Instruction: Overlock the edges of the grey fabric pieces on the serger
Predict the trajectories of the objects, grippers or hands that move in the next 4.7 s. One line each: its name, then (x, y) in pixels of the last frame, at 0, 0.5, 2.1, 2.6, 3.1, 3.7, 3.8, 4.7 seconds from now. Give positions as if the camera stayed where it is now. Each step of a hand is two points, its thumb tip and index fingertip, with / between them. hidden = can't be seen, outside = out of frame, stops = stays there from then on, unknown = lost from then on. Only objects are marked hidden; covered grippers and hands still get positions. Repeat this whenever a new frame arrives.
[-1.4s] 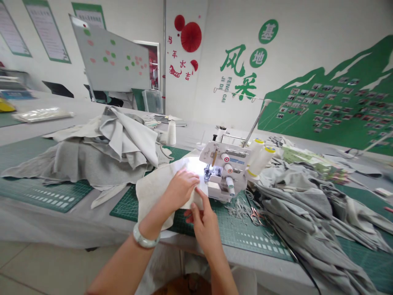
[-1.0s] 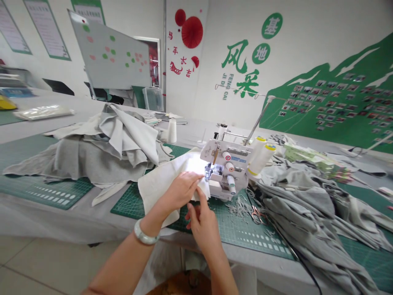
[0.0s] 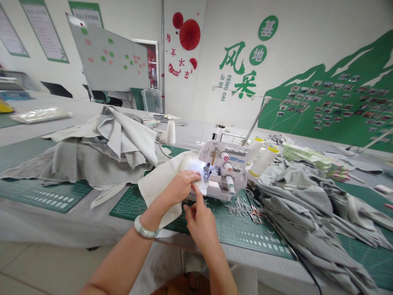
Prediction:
pale grey fabric piece: (163, 180) (161, 180) (164, 200) (165, 199) (166, 200) (159, 209) (158, 210) (168, 225)
left hand: (191, 183)/(203, 182) (192, 180)/(202, 179) (206, 139)/(206, 146) unknown
right hand: (189, 207)/(192, 186) (192, 206)/(194, 185) (193, 190)/(191, 189) (191, 193)/(190, 191) (191, 192)/(190, 190) (188, 196)/(189, 198) (188, 199)/(190, 201) (173, 239)/(171, 222)

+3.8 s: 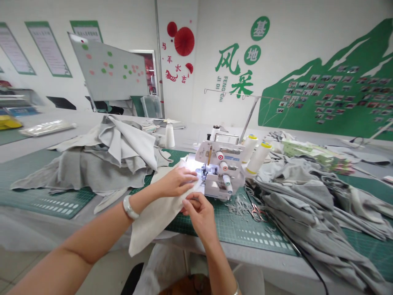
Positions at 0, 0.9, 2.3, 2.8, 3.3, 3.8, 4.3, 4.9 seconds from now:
pale grey fabric piece: (156, 211) (167, 225) (169, 227) (169, 228) (168, 231) stops
left hand: (194, 187)/(200, 184) (199, 193)/(202, 184) (190, 171)/(192, 170) unknown
right hand: (184, 199)/(187, 201) (173, 239)/(171, 223) (198, 198)/(195, 190) (198, 198)/(196, 191) (197, 200)/(196, 190) (199, 205)/(198, 190) (198, 212)/(197, 196) (198, 215)/(195, 199)

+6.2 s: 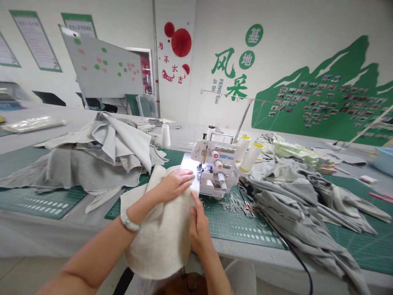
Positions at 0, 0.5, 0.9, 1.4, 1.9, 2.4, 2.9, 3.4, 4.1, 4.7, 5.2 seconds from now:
pale grey fabric piece: (161, 223) (161, 220) (161, 213) (164, 206) (160, 196) (159, 190) (158, 185) (159, 180) (160, 180) stops
left hand: (191, 183)/(197, 178) (194, 192)/(199, 183) (192, 185)/(198, 179) (192, 194)/(197, 185) (188, 196)/(194, 186) (183, 192)/(194, 183) (190, 197)/(196, 186) (189, 193)/(194, 183) (192, 189)/(194, 177) (191, 186)/(196, 182) (192, 183)/(195, 177)

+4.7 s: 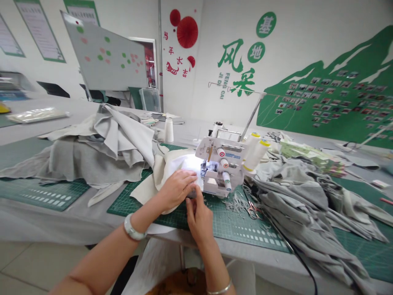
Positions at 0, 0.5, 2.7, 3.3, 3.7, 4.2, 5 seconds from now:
pale grey fabric piece: (163, 175) (163, 174) (175, 200) (175, 198) (174, 201) (176, 198) (164, 194)
copper-handled scissors: (251, 206) (251, 206) (251, 206) (251, 206) (251, 206) (252, 207) (261, 213)
left hand: (195, 185)/(200, 180) (196, 182)/(199, 175) (214, 140)/(212, 142) (207, 131)/(208, 139) (191, 177)/(190, 164) (189, 174)/(190, 175) (177, 179)/(181, 178)
right hand: (189, 200)/(193, 186) (189, 201)/(195, 185) (196, 207)/(194, 188) (196, 206)/(194, 187) (195, 206)/(194, 187) (256, 213)/(254, 212) (263, 221)/(265, 228)

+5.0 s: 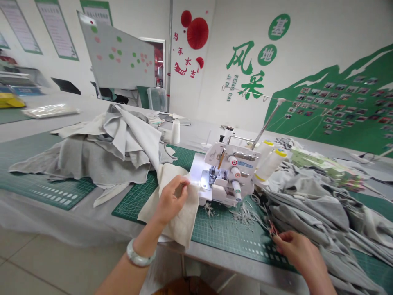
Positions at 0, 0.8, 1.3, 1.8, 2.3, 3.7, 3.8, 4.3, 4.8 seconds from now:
pale grey fabric piece: (173, 203) (168, 204) (167, 204) (168, 203) (171, 205) (152, 137) (137, 142) stops
copper-handled scissors: (272, 228) (269, 232) (276, 236) (242, 221) (208, 226) (268, 227) (272, 227) (292, 240) (269, 227)
left hand: (185, 186)/(189, 185) (181, 191)/(187, 190) (181, 192)/(187, 192) (180, 194)/(185, 194) (186, 202)/(191, 201) (150, 139)/(155, 134) (172, 179)/(181, 170) (247, 231)/(253, 237) (227, 249)/(232, 246)
right hand: (274, 237)/(277, 244) (277, 247)/(273, 235) (280, 250)/(290, 254) (240, 233)/(243, 243) (212, 232)/(203, 242) unknown

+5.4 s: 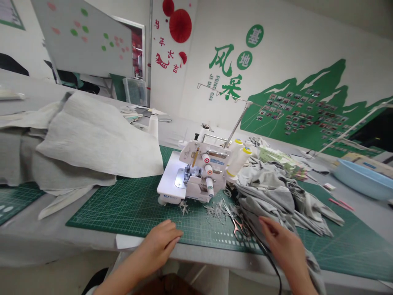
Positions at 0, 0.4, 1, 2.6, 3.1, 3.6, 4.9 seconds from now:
grey fabric piece: (273, 221) (274, 221) (285, 224) (307, 190) (256, 212) (175, 217) (128, 271)
left hand: (177, 235)/(182, 240) (168, 229)/(174, 229) (168, 231)/(175, 228) (173, 242)/(173, 208) (158, 215)/(162, 217) (96, 188)/(89, 185) (111, 214)/(111, 223)
right hand: (263, 221)/(263, 219) (256, 213)/(262, 204) (301, 213)/(300, 206) (366, 167)/(367, 154) (328, 183)/(356, 134) unknown

